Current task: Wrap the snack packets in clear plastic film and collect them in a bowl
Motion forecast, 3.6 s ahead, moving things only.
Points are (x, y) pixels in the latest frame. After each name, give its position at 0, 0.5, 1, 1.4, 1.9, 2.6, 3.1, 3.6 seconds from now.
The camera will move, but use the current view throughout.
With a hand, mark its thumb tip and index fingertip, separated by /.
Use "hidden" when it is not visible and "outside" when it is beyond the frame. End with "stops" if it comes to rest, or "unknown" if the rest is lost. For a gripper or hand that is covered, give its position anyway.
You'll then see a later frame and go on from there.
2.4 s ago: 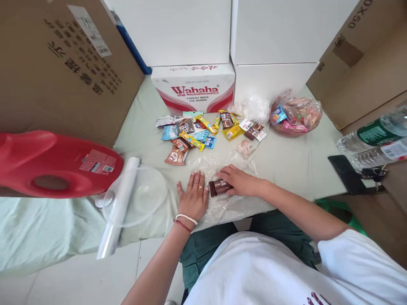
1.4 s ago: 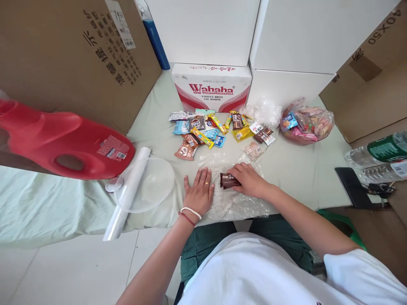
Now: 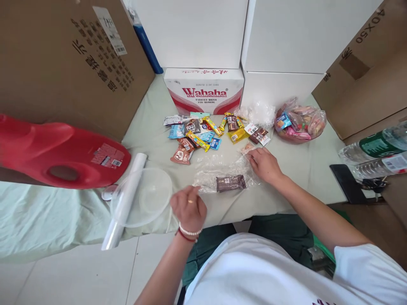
clear plastic film sheet: (225, 176) (221, 173) (228, 180) (229, 182) (232, 183) (232, 180) (230, 181) (226, 178)
left hand: (196, 192)/(200, 182) (217, 193)/(225, 180) (215, 196)/(224, 182) (195, 184)/(190, 176) (214, 184)/(207, 183) (227, 188)/(228, 178) (228, 186)/(229, 179) (204, 205)/(212, 201)
right hand: (249, 158)/(246, 154) (219, 164)/(218, 162) (229, 192)/(216, 190) (227, 194)/(217, 189) (255, 196)/(250, 193) (247, 177)/(243, 169) (237, 179)/(238, 181) (216, 191)/(218, 176)

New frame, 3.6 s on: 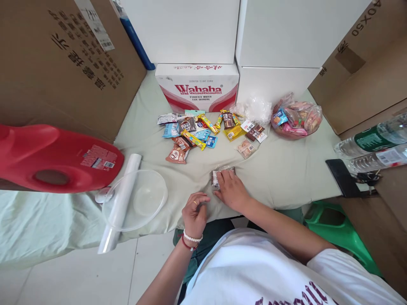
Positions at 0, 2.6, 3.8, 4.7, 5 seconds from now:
dark brown snack packet: (223, 177) (307, 113) stops
clear plastic film sheet: (223, 177) (307, 113) stops
clear plastic film sheet: hidden (240, 120) (245, 185) (256, 182) (257, 175)
left hand: (202, 205)/(210, 200) (228, 208)/(246, 220) (226, 191)/(217, 177) (250, 189)/(240, 175) (240, 184)/(239, 187)
right hand: (214, 190)/(215, 175) (249, 113)/(250, 115) (259, 170)/(257, 174) (254, 167)/(255, 170) (247, 162)/(245, 162)

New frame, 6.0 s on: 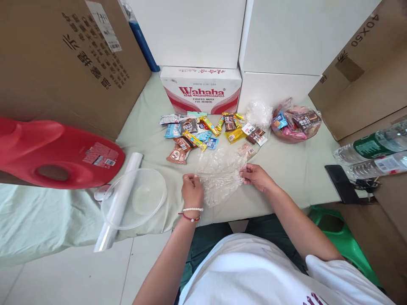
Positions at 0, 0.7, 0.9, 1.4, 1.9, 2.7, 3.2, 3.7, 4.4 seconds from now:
clear plastic film sheet: (222, 174) (222, 176) (230, 177) (224, 172) (226, 173) (231, 184) (223, 188) stops
orange-brown snack packet: (179, 155) (179, 155) (179, 155) (179, 155) (179, 155) (179, 155) (178, 155) (198, 146) (242, 176)
left hand: (198, 175)/(195, 176) (212, 193)/(215, 178) (213, 189)/(213, 180) (208, 190)/(209, 177) (208, 174)/(208, 167) (214, 190)/(206, 173) (215, 190)/(205, 173) (215, 190)/(205, 173) (210, 187)/(205, 173)
right hand: (238, 175)/(240, 172) (235, 185)/(232, 182) (257, 193)/(253, 196) (226, 192)/(220, 192) (207, 221)/(200, 208) (213, 141)/(209, 140) (191, 148)/(183, 148) (198, 154)/(193, 144) (243, 181)/(235, 170)

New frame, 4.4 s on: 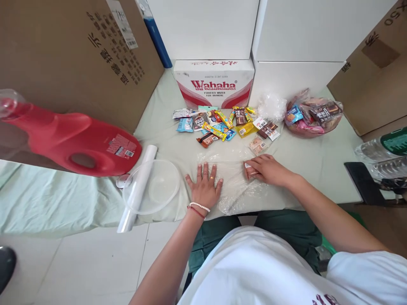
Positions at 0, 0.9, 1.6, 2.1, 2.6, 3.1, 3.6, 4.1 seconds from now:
clear plastic film sheet: (234, 181) (231, 180) (229, 166) (222, 166) (221, 169) (230, 173) (236, 170) (233, 170)
orange-brown snack packet: (252, 169) (228, 172) (228, 172) (227, 170) (226, 170) (228, 173) (229, 170) (229, 170)
left hand: (220, 180)/(215, 165) (207, 202)/(216, 182) (196, 170)/(197, 169) (223, 181)/(225, 172) (224, 179)/(226, 171) (198, 170)/(197, 167) (233, 177)/(234, 172) (233, 183)/(236, 173)
right hand: (254, 174)/(245, 164) (256, 188)/(247, 176) (250, 154)/(245, 151) (233, 156)/(226, 154) (229, 163)/(225, 163) (234, 183)/(224, 184) (239, 186)/(229, 188) (246, 169)/(243, 168)

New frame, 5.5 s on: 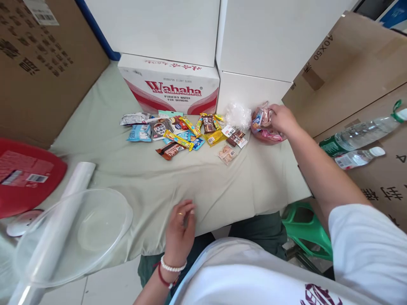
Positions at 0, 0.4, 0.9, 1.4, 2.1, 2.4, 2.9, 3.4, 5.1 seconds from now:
clear plastic film sheet: hidden hidden hidden hidden (225, 184) (222, 190) (220, 188) (218, 188) (215, 173)
left hand: (192, 210)/(196, 206) (183, 217)/(186, 212) (174, 226)/(183, 215) (188, 208)/(193, 204) (229, 191)/(219, 193) (220, 199)/(213, 200) (211, 196)/(204, 189) (187, 182)/(186, 188) unknown
right hand: (270, 114)/(265, 110) (257, 113)/(256, 111) (241, 108)/(245, 103) unknown

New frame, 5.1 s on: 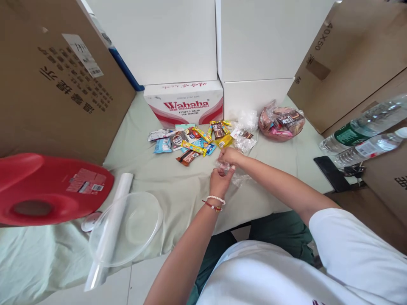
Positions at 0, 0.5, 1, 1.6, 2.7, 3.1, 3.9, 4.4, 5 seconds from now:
clear plastic film sheet: (229, 173) (220, 180) (227, 174) (225, 181) (235, 182) (225, 182) (231, 190) (224, 189) (216, 193)
right hand: (218, 162)/(220, 160) (223, 153)/(222, 153) (224, 206)/(211, 201) (254, 183)/(240, 183) (228, 207)/(216, 199) (237, 211)/(231, 204) (266, 196)/(266, 196) (225, 138)/(224, 140) (162, 142)/(159, 142)

